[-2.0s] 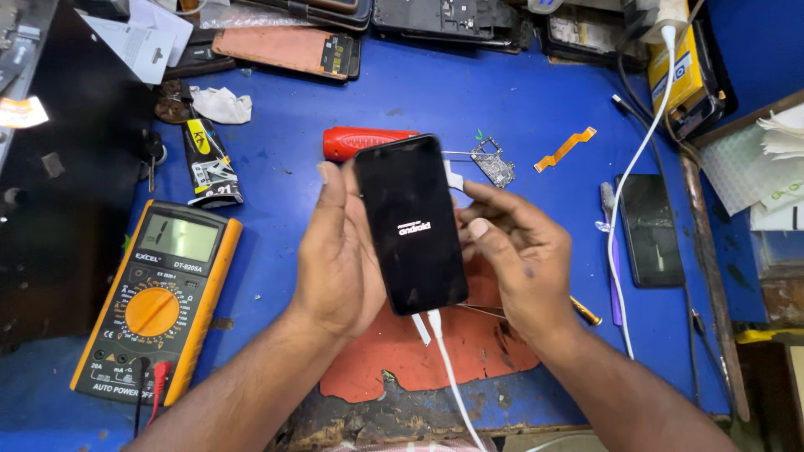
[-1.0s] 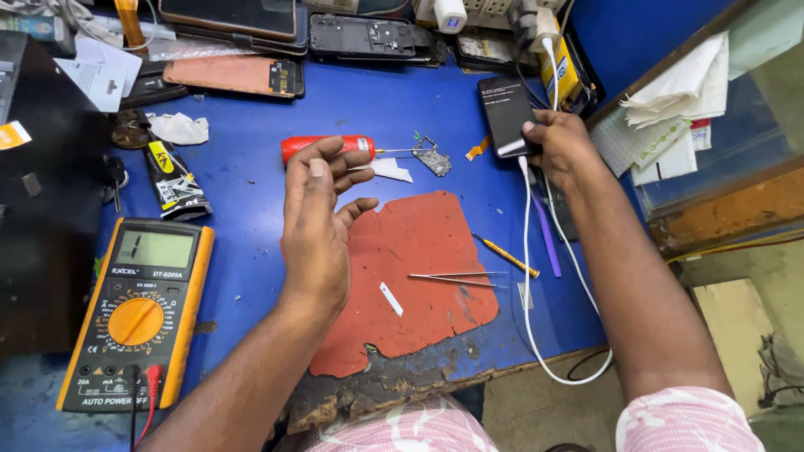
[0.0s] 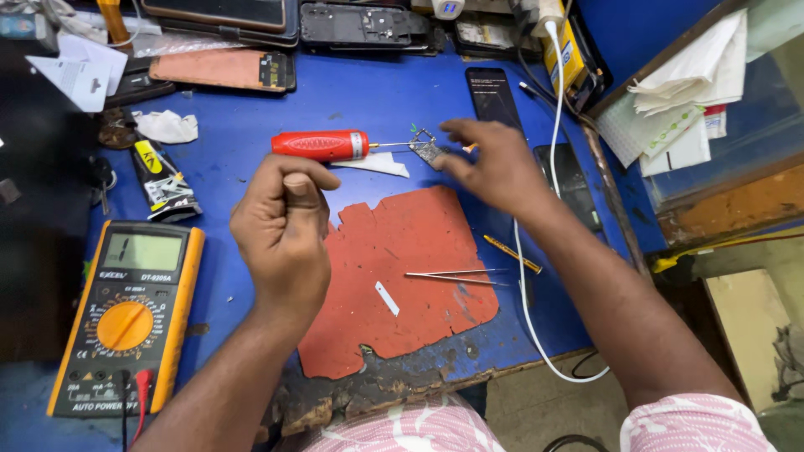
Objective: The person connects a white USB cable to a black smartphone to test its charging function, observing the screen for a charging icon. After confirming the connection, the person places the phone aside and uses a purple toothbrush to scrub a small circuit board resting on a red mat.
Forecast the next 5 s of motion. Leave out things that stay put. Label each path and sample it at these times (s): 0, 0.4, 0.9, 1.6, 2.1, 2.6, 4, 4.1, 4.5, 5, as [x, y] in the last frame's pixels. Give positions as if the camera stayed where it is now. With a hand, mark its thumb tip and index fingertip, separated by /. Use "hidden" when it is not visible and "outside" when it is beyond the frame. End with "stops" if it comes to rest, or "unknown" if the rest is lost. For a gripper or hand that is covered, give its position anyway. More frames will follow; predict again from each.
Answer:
small circuit board: [427, 149] [430, 172] [448, 178] [407, 343] [478, 328] [461, 343] [344, 295] [341, 294] [322, 294] [334, 297]
purple toothbrush: [545, 229] [545, 229] [545, 229] [545, 229] [545, 229] [545, 229] [412, 255] [385, 263] [363, 281] [365, 286]
metal tweezers: [452, 275] [452, 275] [452, 275] [452, 275] [452, 275] [465, 290] [271, 217] stops
small flat blade: [387, 298] [387, 298] [374, 318] [380, 308] [383, 310] hidden [230, 235] stops
left hand: [306, 169]/[329, 186] [376, 263]/[367, 249] [368, 314]/[361, 302] [368, 308]/[362, 299] [375, 304]/[372, 284] [414, 294]/[420, 283] [333, 332]/[335, 281] [324, 333]/[331, 282] [295, 314]/[312, 280] [306, 313]/[321, 276]
right hand: [445, 159]/[452, 124] [441, 188]/[440, 140] [456, 196]/[460, 139] [430, 355]/[407, 324] [488, 353]/[490, 308] [472, 364]/[470, 321] [434, 246]/[415, 239] [409, 255]/[395, 248] [402, 275]/[379, 272] [404, 272]/[384, 269]

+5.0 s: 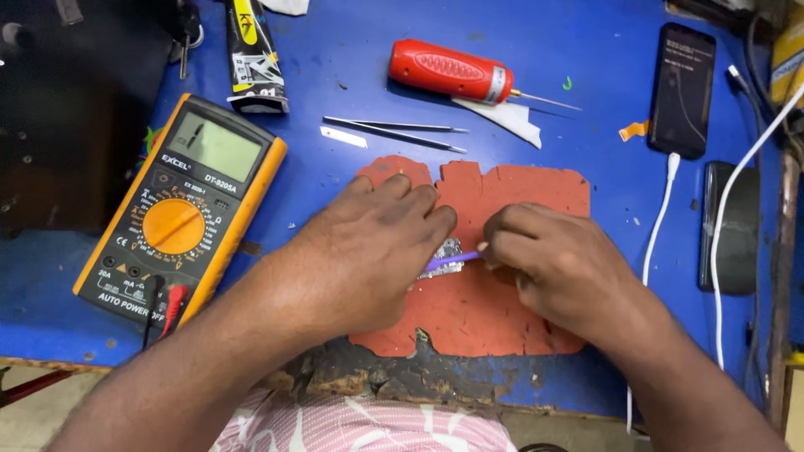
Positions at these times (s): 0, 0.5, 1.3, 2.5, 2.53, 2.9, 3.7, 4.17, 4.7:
small circuit board: [442, 259] [432, 258] [432, 258] [432, 258] [432, 258] [432, 258] [472, 255] stops
purple toothbrush: [475, 256] [481, 240] [485, 246] [490, 245] [491, 246] [490, 245] [569, 209] [551, 238] [510, 251]
orange and grey multimeter: [182, 213] [182, 213] [165, 224] [19, 288] [17, 291] outside [128, 287] stops
left hand: [402, 262]/[435, 228] [155, 222]/[139, 208] [155, 228]/[130, 234] [100, 356]/[92, 305] [120, 355]/[113, 309] [137, 332]/[132, 297] [438, 284]/[454, 227] [443, 288]/[451, 234] [442, 280]/[449, 228]
right hand: [526, 258]/[508, 248] [523, 241]/[508, 244] [519, 242]/[509, 244] [530, 240]/[515, 240] [529, 242]/[516, 240] [509, 255]/[509, 238] [595, 225]/[591, 205] [560, 250]/[553, 233] [543, 263]/[547, 247]

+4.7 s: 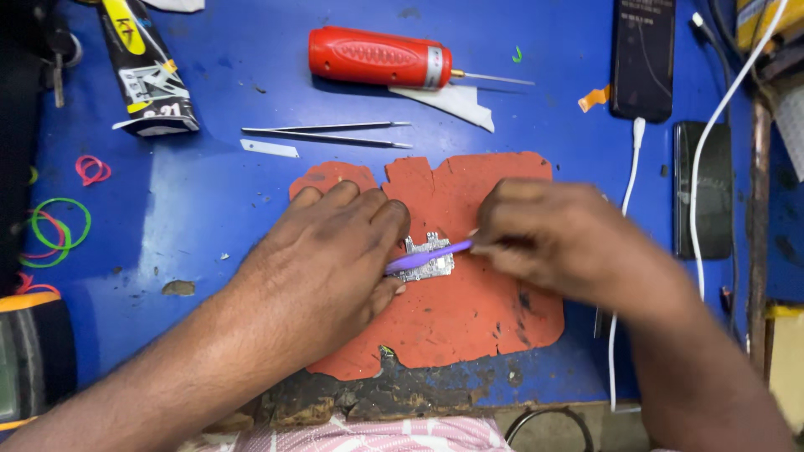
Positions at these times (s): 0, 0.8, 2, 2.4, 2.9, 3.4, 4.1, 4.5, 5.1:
small circuit board: [425, 260] [424, 261] [419, 266] [417, 266] [421, 268] [417, 267] [419, 267] [415, 284] [416, 281]
purple toothbrush: [462, 246] [475, 240] [472, 255] [459, 265] [482, 235] [475, 242] [502, 213] [510, 212] [514, 185]
left hand: [392, 290]/[392, 235] [386, 293]/[384, 244] [373, 269]/[395, 239] [368, 266]/[395, 238] [381, 285]/[391, 241] [390, 295]/[394, 240] [383, 294]/[391, 251] [379, 299]/[395, 252] [372, 293]/[390, 255]
right hand: [497, 255]/[499, 238] [497, 254]/[502, 232] [489, 264]/[496, 246] [498, 271]/[506, 253] [499, 250]/[494, 231] [494, 257]/[496, 243] [519, 228]/[518, 206] [542, 209]/[522, 194] [530, 179]/[525, 172]

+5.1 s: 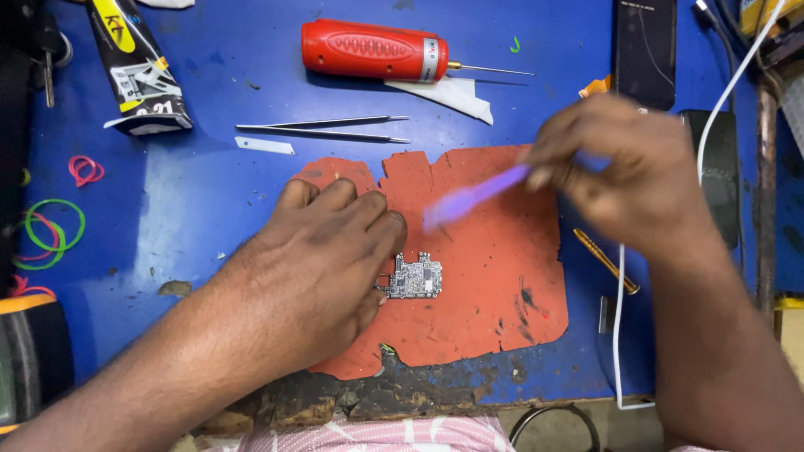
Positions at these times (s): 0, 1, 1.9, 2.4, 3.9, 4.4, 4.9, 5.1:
purple toothbrush: [510, 178] [552, 199] [486, 235] [489, 236] [469, 249] [481, 248] [495, 252] [460, 265]
left hand: [368, 292]/[385, 253] [379, 293]/[382, 251] [387, 309]/[377, 236] [384, 305]/[383, 247] [388, 303]/[384, 246] [384, 302]/[377, 253] [368, 284]/[367, 258] [378, 270]/[370, 251]
right hand: [527, 172]/[521, 164] [587, 191]/[578, 191] [523, 240]/[515, 228] [519, 252]/[508, 236] [521, 267]/[511, 248] [517, 263]/[513, 243] [530, 267]/[525, 250] [504, 274]/[508, 260]

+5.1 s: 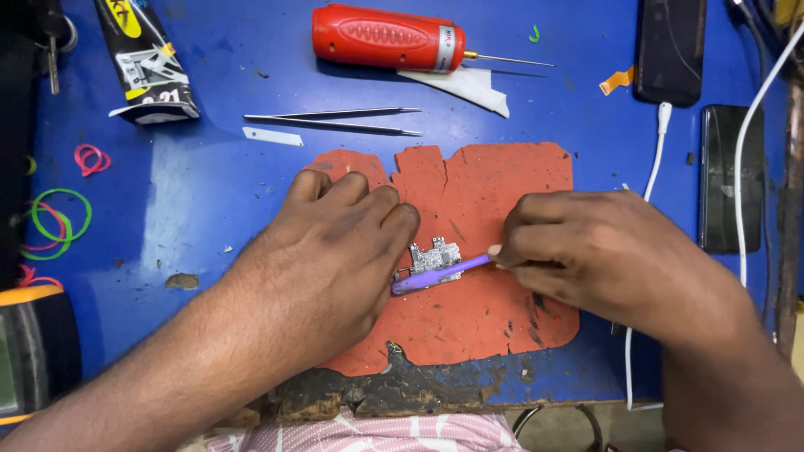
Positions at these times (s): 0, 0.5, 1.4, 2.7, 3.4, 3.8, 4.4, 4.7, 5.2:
purple toothbrush: [479, 260] [515, 231] [513, 233] [519, 233] [520, 237] [484, 263] [494, 256] [506, 246] [494, 240]
left hand: [396, 263]/[389, 243] [391, 255]/[390, 244] [382, 257]/[387, 243] [383, 256]/[392, 238] [388, 255]/[391, 239] [391, 255]/[396, 238] [388, 254]/[392, 233] [388, 255]/[387, 240] [379, 251]/[392, 233]
right hand: [525, 271]/[530, 257] [548, 247]/[541, 226] [545, 249]/[538, 231] [547, 252]/[536, 232] [544, 252]/[535, 233] [545, 280]/[533, 264] [541, 274]/[534, 259] [542, 269]/[536, 253] [546, 263]/[534, 245]

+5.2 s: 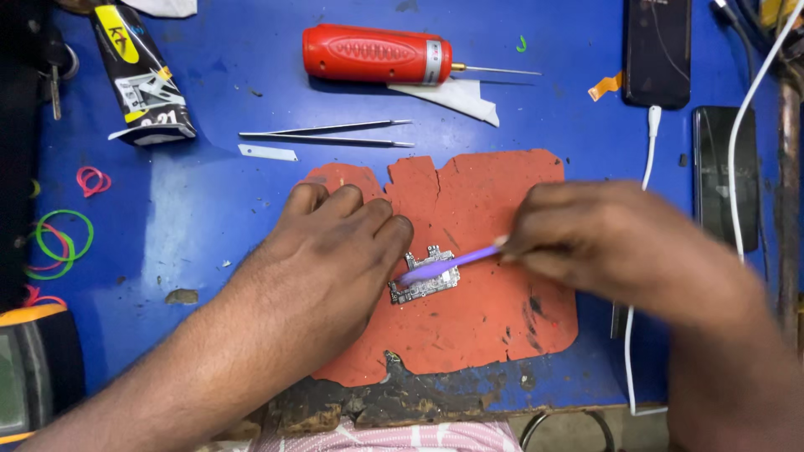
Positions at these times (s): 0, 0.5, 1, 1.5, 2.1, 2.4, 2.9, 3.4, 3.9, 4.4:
small circuit board: [426, 276] [425, 275] [424, 276] [428, 273] [427, 289] [429, 291] [432, 296] [428, 293] stops
purple toothbrush: [486, 252] [485, 246] [491, 244] [517, 226] [495, 229] [490, 229] [465, 251] [489, 229] [475, 253] [496, 234]
left hand: [373, 268]/[385, 250] [382, 267]/[386, 250] [371, 267]/[384, 247] [398, 306]/[389, 260] [388, 285]/[389, 270] [385, 288]/[389, 269] [387, 289]/[390, 274] [373, 295]/[390, 272] [376, 298]/[392, 267] [370, 291]/[383, 269]
right hand: [538, 273]/[525, 255] [523, 264]/[522, 246] [531, 264]/[519, 247] [578, 222]/[555, 211] [521, 214]/[510, 219] [525, 215]/[506, 229] [509, 225]/[493, 233] [522, 212]/[500, 221] [539, 240]/[513, 245] [539, 226]/[518, 234]

